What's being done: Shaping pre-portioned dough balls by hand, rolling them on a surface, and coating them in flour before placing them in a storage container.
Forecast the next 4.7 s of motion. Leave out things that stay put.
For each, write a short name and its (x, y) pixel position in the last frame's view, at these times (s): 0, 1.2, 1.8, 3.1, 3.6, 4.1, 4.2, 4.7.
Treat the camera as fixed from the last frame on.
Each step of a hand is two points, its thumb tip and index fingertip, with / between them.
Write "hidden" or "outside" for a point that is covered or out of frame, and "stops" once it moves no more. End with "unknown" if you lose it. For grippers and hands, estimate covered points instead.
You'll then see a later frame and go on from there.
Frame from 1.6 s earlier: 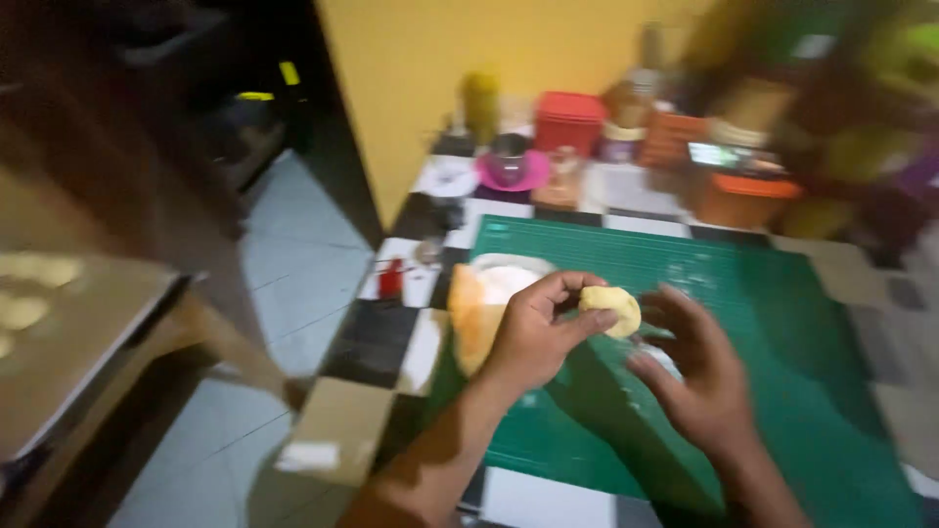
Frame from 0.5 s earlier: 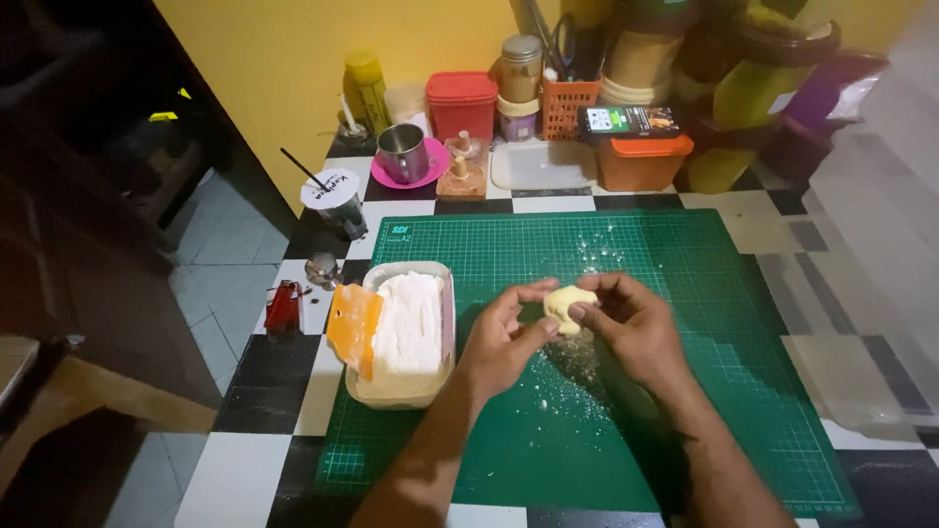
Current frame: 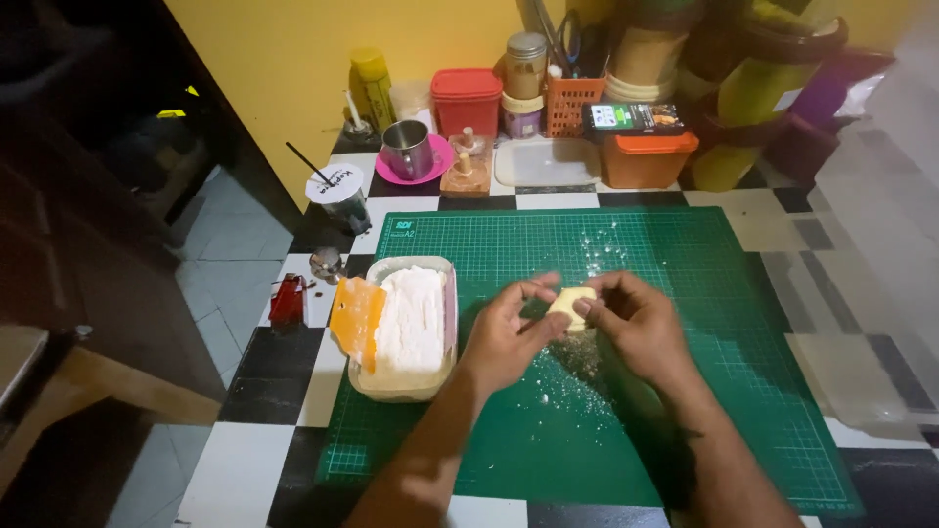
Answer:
left hand: (567, 321)/(556, 296) (549, 307)/(554, 291) (568, 334)/(578, 305) (565, 306)/(574, 291) (564, 303)/(575, 287) (565, 299)/(582, 309) (564, 300)/(576, 296) (559, 301)/(566, 282)
right hand: (578, 308)/(586, 289) (570, 318)/(581, 312) (585, 300)/(576, 296) (585, 302)/(622, 236) (585, 302)/(639, 233) (583, 309)/(636, 233) (583, 315)/(633, 228) (576, 312)/(601, 239)

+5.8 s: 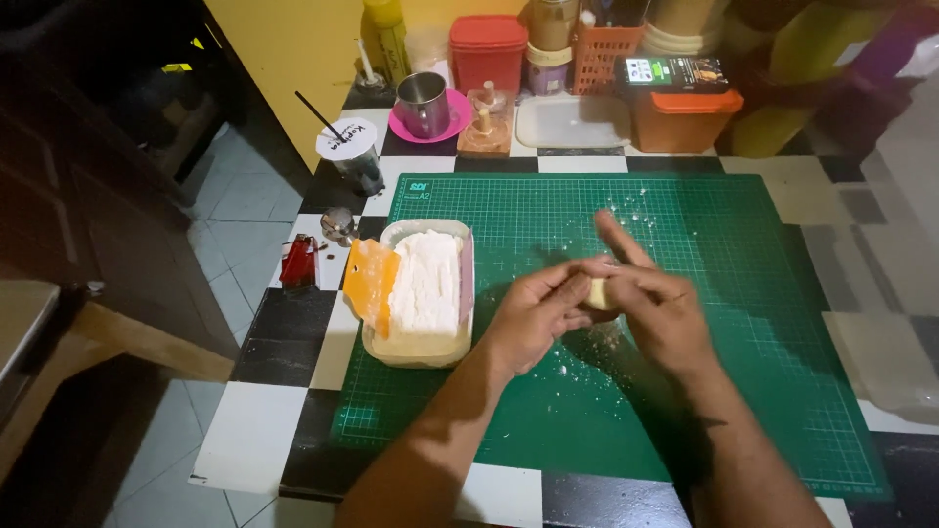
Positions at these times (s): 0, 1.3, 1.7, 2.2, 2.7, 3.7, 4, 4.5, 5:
pale yellow dough ball: (597, 292) (598, 297) (596, 286) (585, 285) (589, 271) (687, 206) (687, 265) (686, 332) hidden
left hand: (586, 275)/(600, 259) (589, 281)/(608, 264) (586, 280)/(598, 256) (570, 260)/(588, 255) (579, 261)/(589, 258) (542, 246)/(549, 232) (555, 247)/(555, 234) (561, 254)/(557, 236) (564, 253)/(562, 235)
right hand: (617, 283)/(591, 254) (604, 281)/(593, 267) (603, 276)/(596, 257) (586, 308)/(612, 239) (581, 306)/(625, 225) (698, 224)/(745, 105) (845, 263)/(848, 215) (690, 312)/(712, 266) (642, 292)/(650, 262)

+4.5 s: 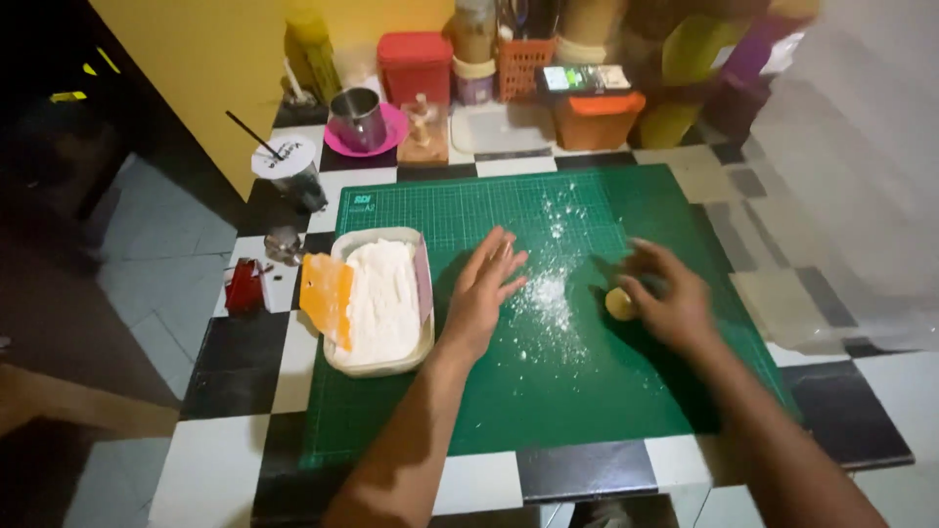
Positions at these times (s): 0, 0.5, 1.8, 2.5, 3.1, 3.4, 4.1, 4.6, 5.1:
pale yellow dough ball: (621, 304) hidden (633, 333) hidden hidden hidden hidden hidden hidden
white plastic flour tub: (380, 301) (380, 301) (380, 301) (380, 301) (380, 301) (380, 301) (380, 301) (370, 304) (396, 272)
orange dough scraper: (326, 298) (326, 298) (326, 298) (326, 298) (326, 298) (326, 298) (326, 298) (316, 304) (346, 260)
left hand: (505, 244)/(498, 231) (507, 242)/(503, 229) (513, 247)/(512, 231) (519, 250)/(517, 233) (524, 253)/(521, 236) (522, 249)/(518, 234) (523, 254)/(516, 229) (399, 349)/(306, 307) (429, 316)/(321, 274)
right hand: (621, 286)/(633, 243) (579, 275)/(582, 247) (607, 320)/(613, 287) (582, 309)/(586, 286) (603, 285)/(610, 263) (608, 313)/(614, 289) (577, 312)/(585, 287) (586, 326)/(581, 296) (576, 319)/(576, 292)

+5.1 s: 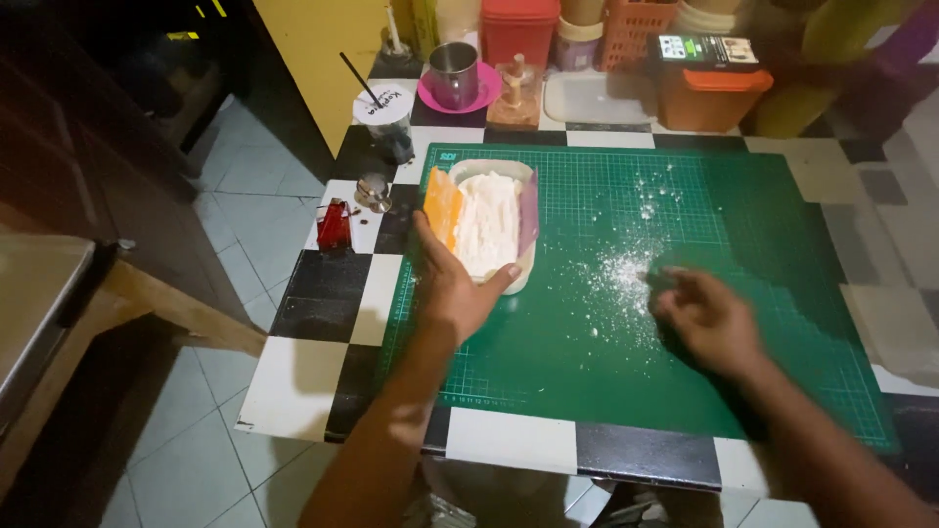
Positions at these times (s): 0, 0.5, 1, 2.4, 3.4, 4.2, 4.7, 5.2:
pale yellow dough ball: hidden hidden hidden (698, 310) (624, 210) hidden hidden hidden
white plastic flour tub: (487, 227) (495, 220) (495, 226) (506, 234) (485, 234) (474, 232) (477, 232) (482, 232)
orange dough scraper: (442, 208) (449, 203) (449, 213) (457, 226) (440, 227) stops
left hand: (514, 275)/(416, 218) (461, 198)/(382, 165) (455, 259)/(447, 236) (475, 240)/(454, 229) (446, 221)/(432, 195) (434, 207)/(432, 202) stops
right hand: (662, 304)/(667, 276) (665, 287)/(672, 268) (675, 280)/(680, 261) (693, 334)/(694, 283) (625, 231)/(607, 200) (506, 249)/(481, 230) (470, 233)/(473, 211) (485, 250)/(482, 238)

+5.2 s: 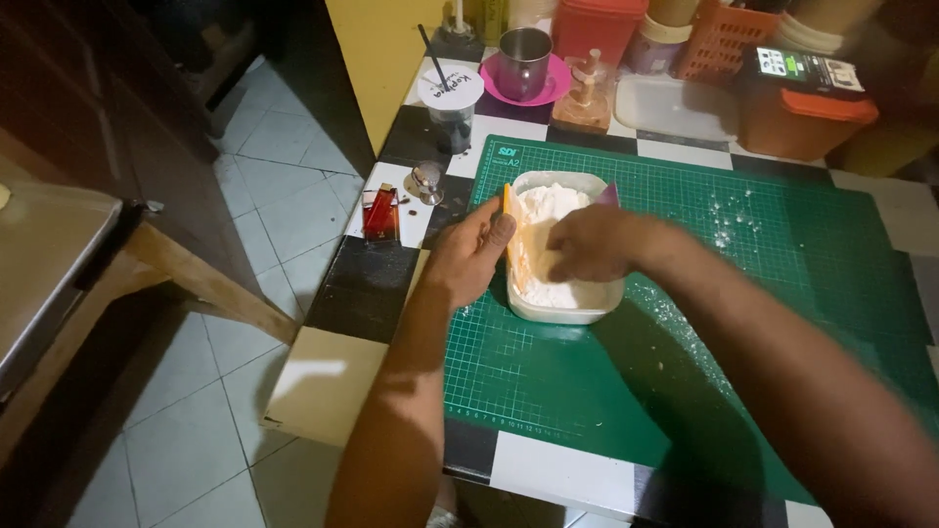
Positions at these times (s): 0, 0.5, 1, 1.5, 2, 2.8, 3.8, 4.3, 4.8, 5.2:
pale yellow dough ball: hidden hidden hidden hidden hidden (558, 245) (551, 246) (564, 248) (569, 243) (663, 181)
white plastic flour tub: (563, 248) (562, 249) (564, 249) (563, 250) (563, 249) (564, 248) (564, 247) (564, 248) (574, 249) (696, 185)
orange dough scraper: (512, 232) (511, 234) (512, 234) (511, 235) (513, 234) (512, 234) (514, 230) (519, 227) (525, 226) (629, 146)
left hand: (507, 212)/(495, 203) (504, 209)/(491, 205) (501, 210)/(494, 203) (504, 212)/(496, 207) (501, 211)/(495, 204) (507, 208)/(497, 204) (533, 274)/(514, 248) (528, 282)/(510, 268) (531, 278)/(522, 274) (615, 216)/(601, 225)
right hand: (553, 264)/(545, 249) (568, 264)/(551, 239) (557, 264)/(539, 239) (570, 254)/(548, 235) (554, 246)/(554, 226) (562, 238)/(554, 219) (556, 250)/(547, 239) (569, 262)/(551, 236) (570, 255)/(560, 231) (688, 201)/(665, 177)

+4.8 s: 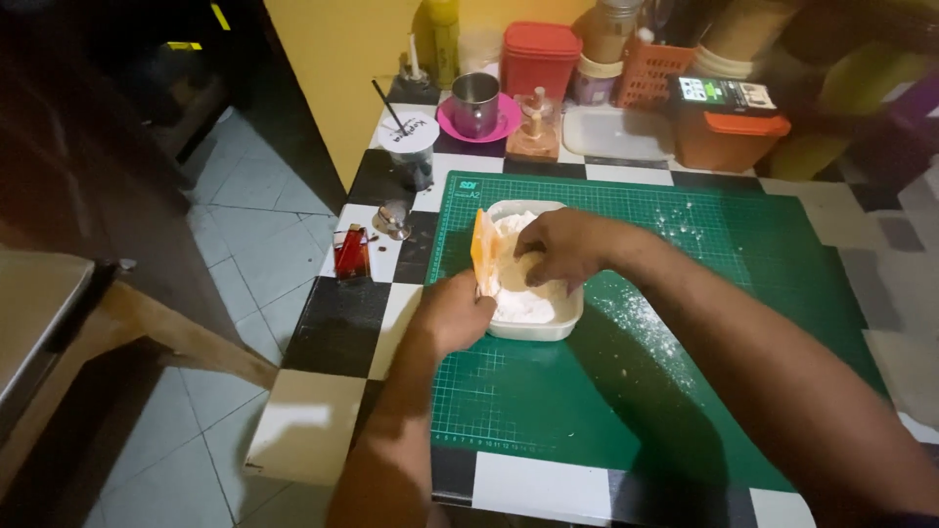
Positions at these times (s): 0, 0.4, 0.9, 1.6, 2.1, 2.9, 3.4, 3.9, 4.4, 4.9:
pale yellow dough ball: (530, 265) (601, 204) outside outside outside outside outside hidden hidden hidden
white plastic flour tub: (531, 271) (625, 207) outside outside outside outside (785, 76) (486, 274) (479, 287) (477, 282)
orange dough scraper: (484, 254) (564, 177) outside outside outside outside (704, 55) (440, 267) (440, 281) (435, 274)
left hand: (494, 301)/(487, 298) (557, 240)/(549, 248) outside outside outside outside (704, 129)/(701, 153) (434, 311)/(434, 291) (437, 329)/(424, 298) (431, 317)/(420, 297)
right hand: (529, 277)/(519, 255) (616, 222)/(599, 202) outside outside outside outside outside (700, 137)/(682, 151) (501, 307)/(499, 303) (503, 298)/(492, 304)

